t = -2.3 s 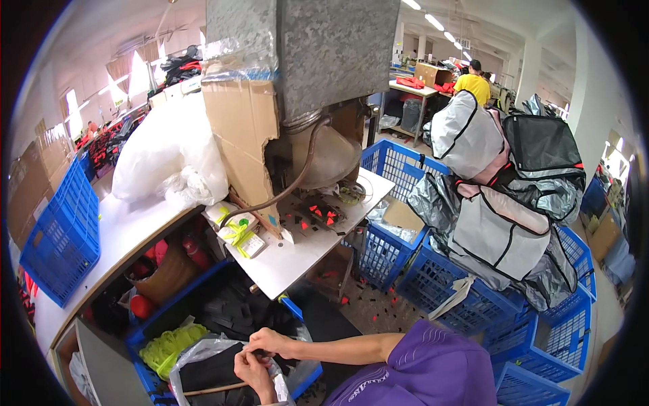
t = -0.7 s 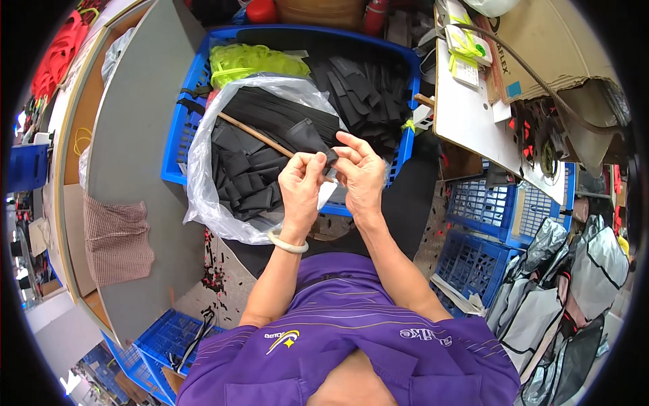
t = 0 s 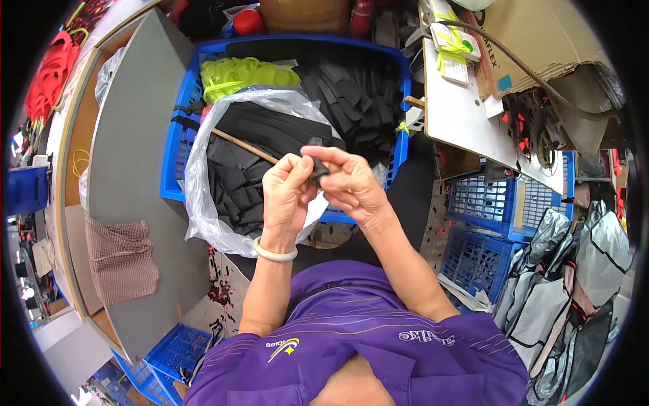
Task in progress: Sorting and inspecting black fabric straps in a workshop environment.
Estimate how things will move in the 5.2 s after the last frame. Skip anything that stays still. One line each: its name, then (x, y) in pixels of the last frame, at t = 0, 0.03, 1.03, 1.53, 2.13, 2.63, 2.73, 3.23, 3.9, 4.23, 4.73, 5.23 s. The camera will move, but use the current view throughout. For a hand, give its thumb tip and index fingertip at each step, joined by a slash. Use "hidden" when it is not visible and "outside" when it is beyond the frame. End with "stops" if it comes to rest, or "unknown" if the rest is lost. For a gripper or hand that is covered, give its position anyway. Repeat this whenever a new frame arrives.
black fabric sleeve: (317, 162) (322, 167) (320, 167) (322, 153) (321, 167) (323, 167) (316, 167) (317, 173) (302, 180) (311, 192) (308, 189) (292, 185)
left hand: (309, 161)/(304, 177) (308, 163)/(303, 178) (314, 173)/(318, 162) (312, 170)/(317, 164) (316, 180)/(317, 168) (320, 178)/(325, 169) (310, 177)/(315, 165) (304, 184)/(311, 170) (284, 165)/(294, 154) (304, 175)/(307, 152) (289, 156)/(300, 178) (264, 161)/(283, 177)
right hand: (333, 187)/(314, 153) (336, 192)/(311, 159) (333, 163)/(331, 149) (321, 174)/(333, 165) (319, 179)/(324, 181) (327, 177)/(333, 176) (326, 178)/(326, 171) (336, 170)/(339, 159) (320, 190)/(315, 196) (314, 200)/(300, 208) (304, 194)/(294, 207) (298, 190)/(294, 194)

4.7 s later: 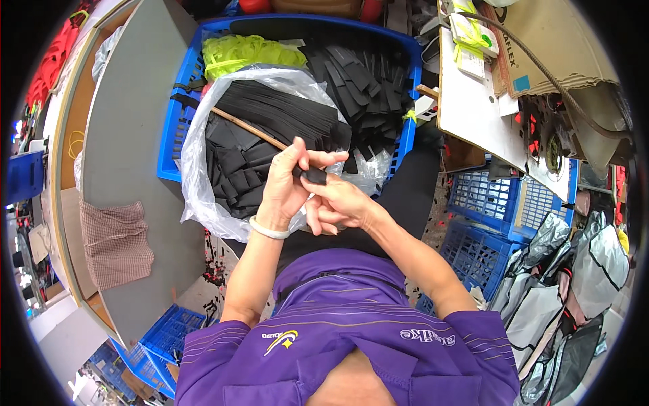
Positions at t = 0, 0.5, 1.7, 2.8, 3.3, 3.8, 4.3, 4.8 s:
black fabric sleeve: (311, 176) (294, 170) (259, 178) (274, 171) (235, 180) (222, 177) (217, 173) (198, 163)
wooden stick: (267, 138) (267, 138) (267, 138) (267, 138) (269, 137) (270, 144) (290, 193) (277, 198)
left hand: (293, 140)/(304, 163) (266, 144)/(285, 161) (241, 151)/(252, 169) (267, 143)/(274, 167) (215, 153)/(221, 164) (197, 158)/(211, 162) (190, 150)/(206, 150) (187, 142)/(209, 162)
right hand: (307, 180)/(295, 193) (301, 176)/(296, 180) (277, 194)/(270, 186) (281, 191)/(276, 182) (303, 174)/(310, 165) (310, 175)/(312, 166) (353, 217)/(345, 205) (345, 240)/(336, 225)

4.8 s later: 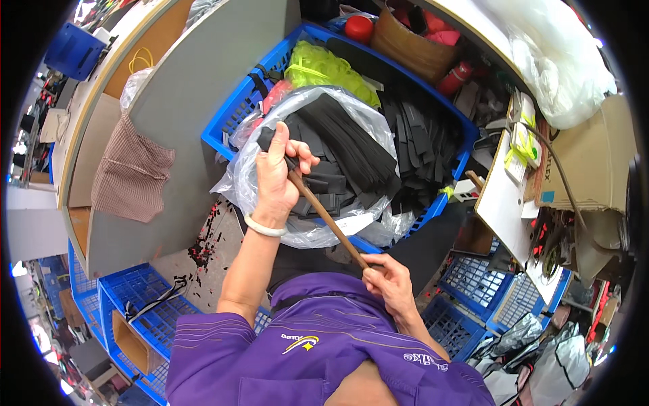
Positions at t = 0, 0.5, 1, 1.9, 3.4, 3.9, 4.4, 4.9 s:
black fabric sleeve: (277, 149) (280, 135) (305, 143) (292, 130) (322, 124) (319, 106) (282, 97) (285, 93)
wooden stick: (322, 213) (335, 201) (329, 171) (326, 188) (335, 165) stops
left hand: (277, 125)/(286, 154) (314, 125)/(309, 150) (285, 129)/(328, 159) (292, 127)/(302, 137) (331, 124)/(330, 114) (322, 129)/(336, 110) (292, 98)/(289, 100) (290, 100)/(290, 98)
right hand: (367, 273)/(364, 257) (385, 259)/(379, 243) (367, 238)/(358, 228) (358, 238)/(348, 234) (350, 146)/(356, 132) (343, 156)/(344, 150) (348, 159)/(350, 154) (347, 163)/(350, 159)

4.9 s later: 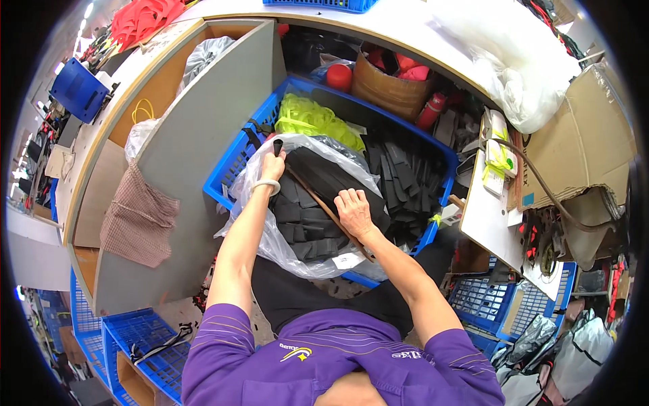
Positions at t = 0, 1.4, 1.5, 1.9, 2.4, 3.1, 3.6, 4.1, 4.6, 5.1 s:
black fabric sleeve: (278, 147) (328, 242) (324, 242) (329, 249) (316, 233) (315, 233) (317, 231) (311, 225) (330, 234) (345, 208)
long black strap: hidden (367, 244) (365, 249) (368, 251) (370, 260) (360, 240) (358, 250) (348, 251) (344, 260) (350, 232)
left hand: (283, 154)/(283, 152) (327, 221)/(351, 223) (324, 222)/(343, 222) (335, 235)/(343, 225) (310, 210)/(337, 193) (308, 207)/(318, 221) (311, 208)/(322, 220) (309, 207)/(330, 212) (326, 197)/(332, 204) (370, 218)/(376, 215)
right hand: (339, 207)/(341, 203) (371, 255)/(378, 250) (372, 261)/(379, 256) (365, 263)/(372, 251) (359, 254)/(363, 252) (361, 249)/(365, 240) (354, 249)/(359, 246) (335, 261)/(339, 244) (340, 284)/(337, 248) (346, 270)/(352, 246)

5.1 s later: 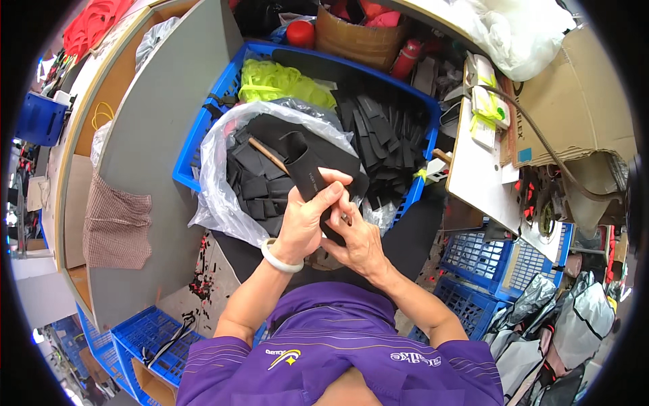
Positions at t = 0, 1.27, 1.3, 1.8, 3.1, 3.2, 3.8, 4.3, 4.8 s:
black fabric sleeve: (307, 178) (330, 229) (329, 229) (353, 242) (355, 202) (351, 184) (372, 153) (386, 132) (386, 132)
long black strap: (319, 203) (345, 237) (344, 236) (373, 215) (357, 208) (353, 191) (373, 165) (386, 148) (386, 148)
black fabric sleeve: hidden hidden hidden hidden hidden hidden (249, 203) (282, 200) (318, 209)
left hand: (338, 186)/(346, 180) (359, 217)/(346, 191) (357, 218)/(345, 192) (374, 253)/(370, 268) (368, 216)/(371, 228) (366, 200)/(372, 211) (258, 196)/(250, 197) (276, 215)/(274, 218) (285, 226)/(287, 229)
right hand: (323, 243)/(325, 217) (357, 243)/(360, 229) (353, 246)/(355, 229) (387, 190)/(390, 195) (359, 179)/(361, 187) (359, 184)/(358, 178) (359, 145)/(357, 144) (292, 210)/(292, 194) (355, 201)/(357, 188)

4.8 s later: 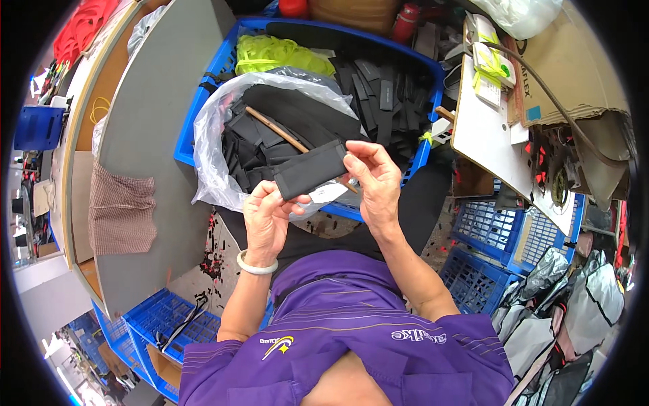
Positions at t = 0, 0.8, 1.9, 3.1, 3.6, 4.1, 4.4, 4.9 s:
black fabric sleeve: (310, 170) (323, 171) (333, 163) (321, 150) (330, 126) (317, 120) (330, 125) (280, 107)
left hand: (277, 190)/(280, 194) (286, 170)/(293, 165) (345, 173)/(334, 145) (317, 143)/(318, 145) (319, 130)/(320, 129) (300, 119)/(311, 120) (322, 123)/(317, 134) (270, 104)/(271, 121)
right hand: (349, 159)/(351, 146) (356, 166)/(350, 149) (348, 161)/(345, 153) (324, 143)/(324, 150) (335, 127)/(337, 116) (332, 120)/(333, 110) (337, 132)/(336, 116) (291, 121)/(277, 92)

